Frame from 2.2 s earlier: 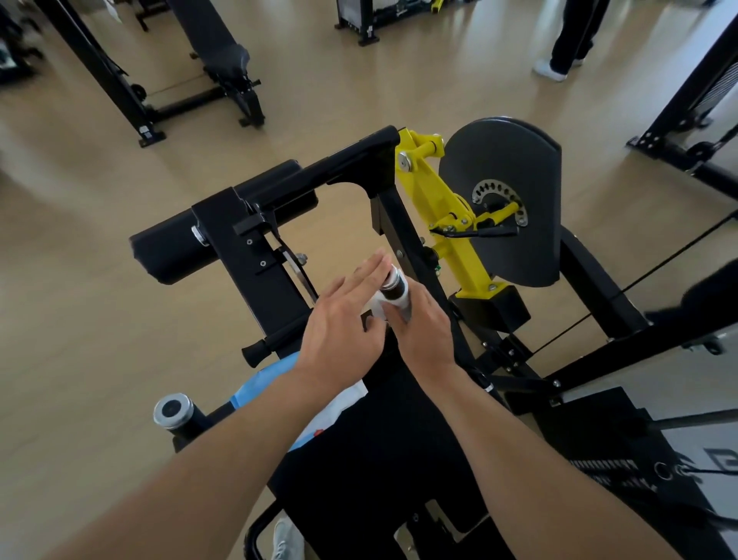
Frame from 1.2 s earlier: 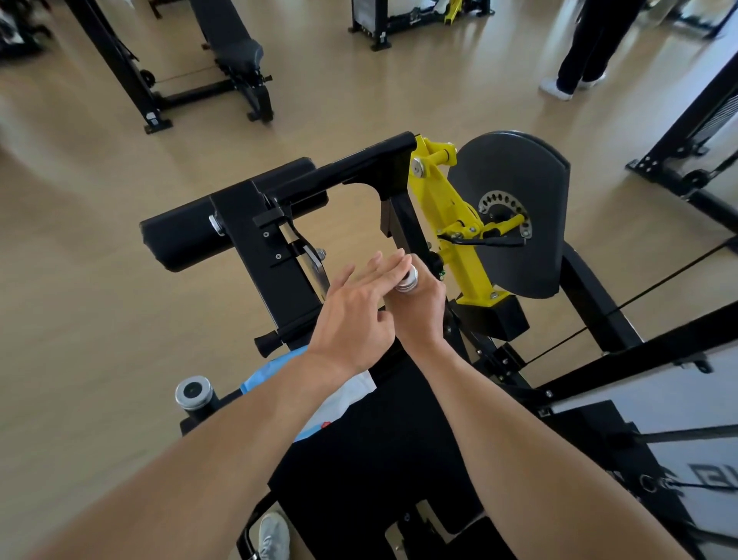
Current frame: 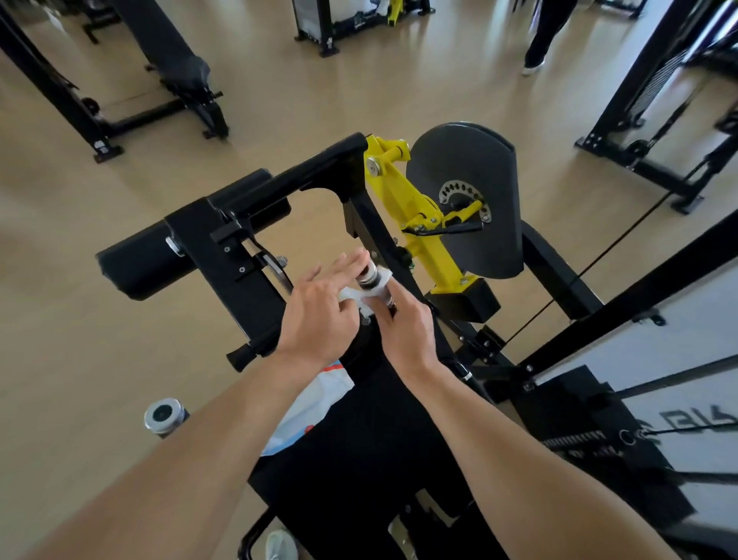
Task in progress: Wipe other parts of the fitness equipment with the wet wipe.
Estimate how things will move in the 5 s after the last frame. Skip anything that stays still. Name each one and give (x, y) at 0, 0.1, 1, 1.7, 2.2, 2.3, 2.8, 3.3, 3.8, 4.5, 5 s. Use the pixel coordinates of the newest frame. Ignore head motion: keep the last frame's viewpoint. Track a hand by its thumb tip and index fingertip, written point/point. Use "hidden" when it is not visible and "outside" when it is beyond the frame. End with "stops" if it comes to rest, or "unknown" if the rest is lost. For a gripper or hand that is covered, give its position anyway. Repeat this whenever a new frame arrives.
white wet wipe: (367, 293) (367, 276) (368, 276) (404, 271) (390, 292) (378, 284) (409, 344) (426, 327) (421, 329) (403, 339) (392, 349)
left hand: (339, 302)/(360, 253) (342, 304)/(361, 253) (341, 306)/(360, 252) (341, 306)/(361, 253) (343, 305)/(362, 251) (341, 307)/(360, 253) (367, 368)/(379, 333) (372, 354)/(374, 319) stops
right hand: (372, 298)/(373, 291) (360, 286)/(365, 276) (367, 285)/(369, 261) (404, 282)/(410, 275) (383, 308)/(388, 287) (381, 301)/(387, 271) (411, 353)/(415, 340) (418, 333)/(405, 331) (428, 332)/(398, 331) (393, 345)/(407, 333) (386, 353)/(396, 346)

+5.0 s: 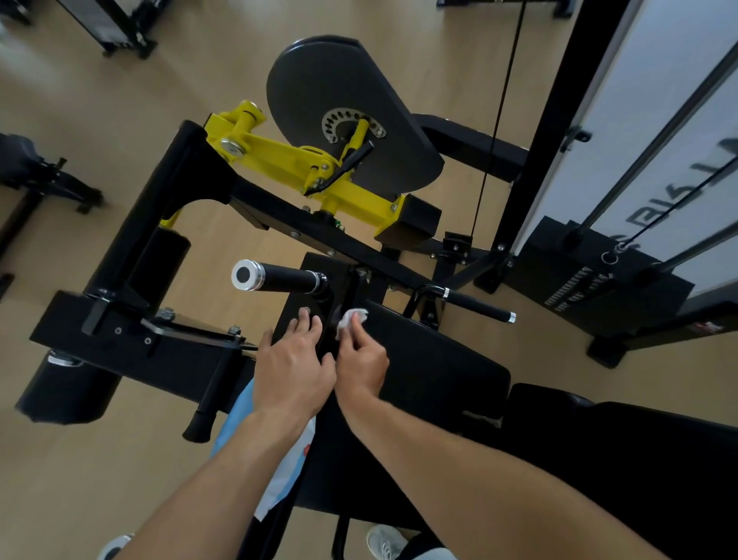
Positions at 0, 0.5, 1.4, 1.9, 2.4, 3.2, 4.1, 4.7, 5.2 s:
white wet wipe: (352, 320) (349, 316) (278, 515) (296, 473) (289, 490) (278, 538) (305, 523) (309, 468) (360, 333)
left hand: (327, 344)/(313, 306) (325, 348)/(314, 306) outside outside/(207, 534) outside/(209, 531) outside/(210, 529) outside/(205, 530) outside (327, 468)/(328, 419)
right hand: (347, 328)/(355, 314) (352, 322)/(357, 310) (278, 521)/(281, 502) (300, 470)/(308, 453) (286, 499)/(293, 474) (282, 550)/(276, 531) (306, 517)/(289, 521) (309, 464)/(303, 457) (368, 331)/(365, 319)

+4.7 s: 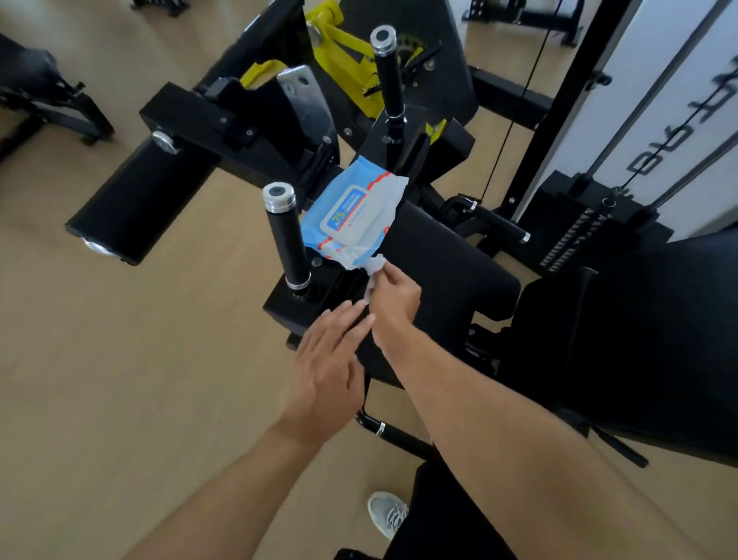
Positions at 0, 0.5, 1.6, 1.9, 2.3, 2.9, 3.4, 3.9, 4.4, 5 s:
white wet wipe: (375, 269) (425, 174) (408, 185) (392, 227) (345, 308) (388, 238) (365, 276) (340, 319) (233, 328) (265, 316)
left hand: (344, 353)/(366, 312) (405, 244)/(410, 205) (387, 275)/(397, 233) (342, 332)/(356, 284) (309, 373)/(317, 313) (292, 339)/(310, 308) (294, 346)/(311, 307) (277, 388)/(291, 330) (222, 417)/(232, 369) (225, 333)/(233, 305)
right hand: (376, 264)/(370, 259) (434, 171)/(430, 165) (403, 189)/(407, 185) (385, 232)/(388, 225) (342, 307)/(345, 302) (381, 242)/(384, 239) (371, 257)/(373, 246) (338, 324)/(345, 318) (238, 336)/(234, 322) (266, 297)/(274, 299)

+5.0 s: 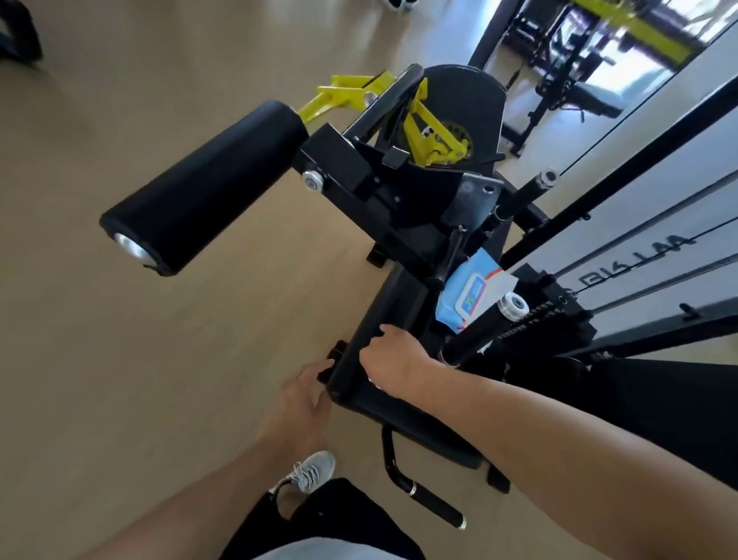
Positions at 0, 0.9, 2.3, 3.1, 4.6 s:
white wet wipe: (372, 379) (407, 315) (407, 325) (416, 296) (407, 309)
left hand: (322, 391)/(333, 361) (335, 344)/(354, 319) (347, 344)/(361, 324) (323, 354)/(338, 334) (336, 336)/(345, 334)
right hand: (379, 361)/(378, 361) (373, 335)/(397, 318) (374, 364)/(398, 326) (387, 321)/(414, 298) (377, 329)/(403, 313)

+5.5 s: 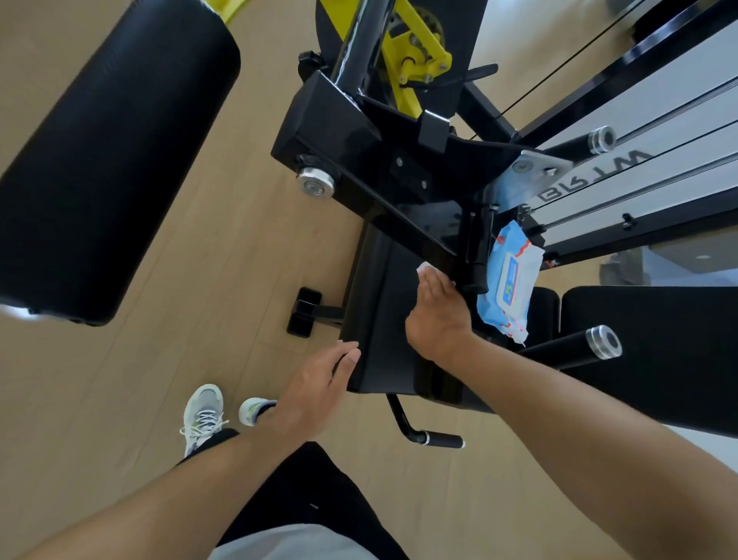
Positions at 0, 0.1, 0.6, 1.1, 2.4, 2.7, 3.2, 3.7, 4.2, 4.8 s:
white wet wipe: (427, 271) (430, 288) (426, 312) (447, 386) (455, 173) (449, 191) (452, 174) (455, 169) (443, 210) (452, 175)
left hand: (352, 352)/(356, 340) (357, 350)/(362, 340) (356, 357)/(364, 348) (444, 239)/(463, 236) (450, 88)/(458, 64) (450, 93)/(456, 72) (449, 96)/(450, 73) (448, 97)/(447, 78) stops
right hand: (414, 306)/(430, 277) (410, 329)/(427, 293) (412, 352)/(415, 315) (443, 364)/(423, 378) (454, 196)/(444, 206) (440, 209)/(441, 219) (451, 201)/(443, 206) (458, 198)/(450, 201) (454, 230)/(440, 232) (455, 203)/(449, 206)

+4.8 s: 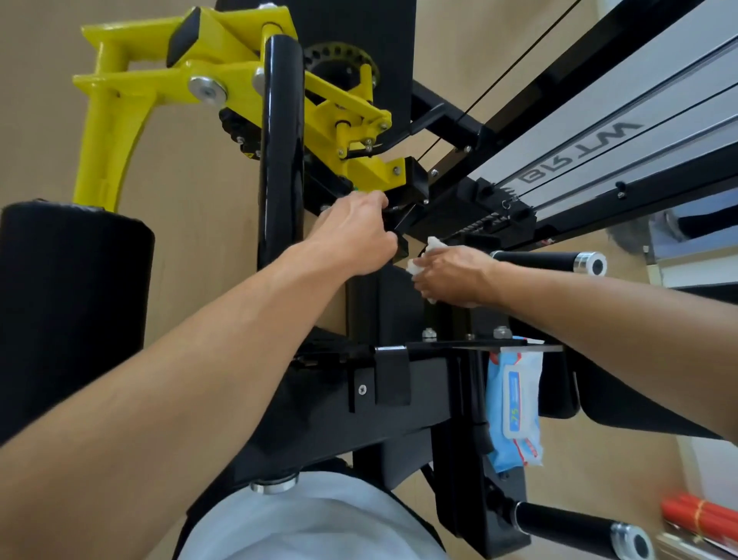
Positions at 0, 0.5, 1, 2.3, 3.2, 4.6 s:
white wet wipe: (423, 257) (420, 291) (422, 269) (420, 283) (420, 301) (370, 530)
left hand: (393, 231)/(384, 193) (392, 235)/(386, 205) (390, 232)/(385, 215) (391, 243)/(382, 218) (394, 254)/(394, 228) outside
right hand: (433, 293)/(428, 290) (429, 322)/(423, 317) (432, 305)/(426, 300) (421, 320)/(427, 317) (408, 284)/(405, 297) (381, 521)/(372, 522)

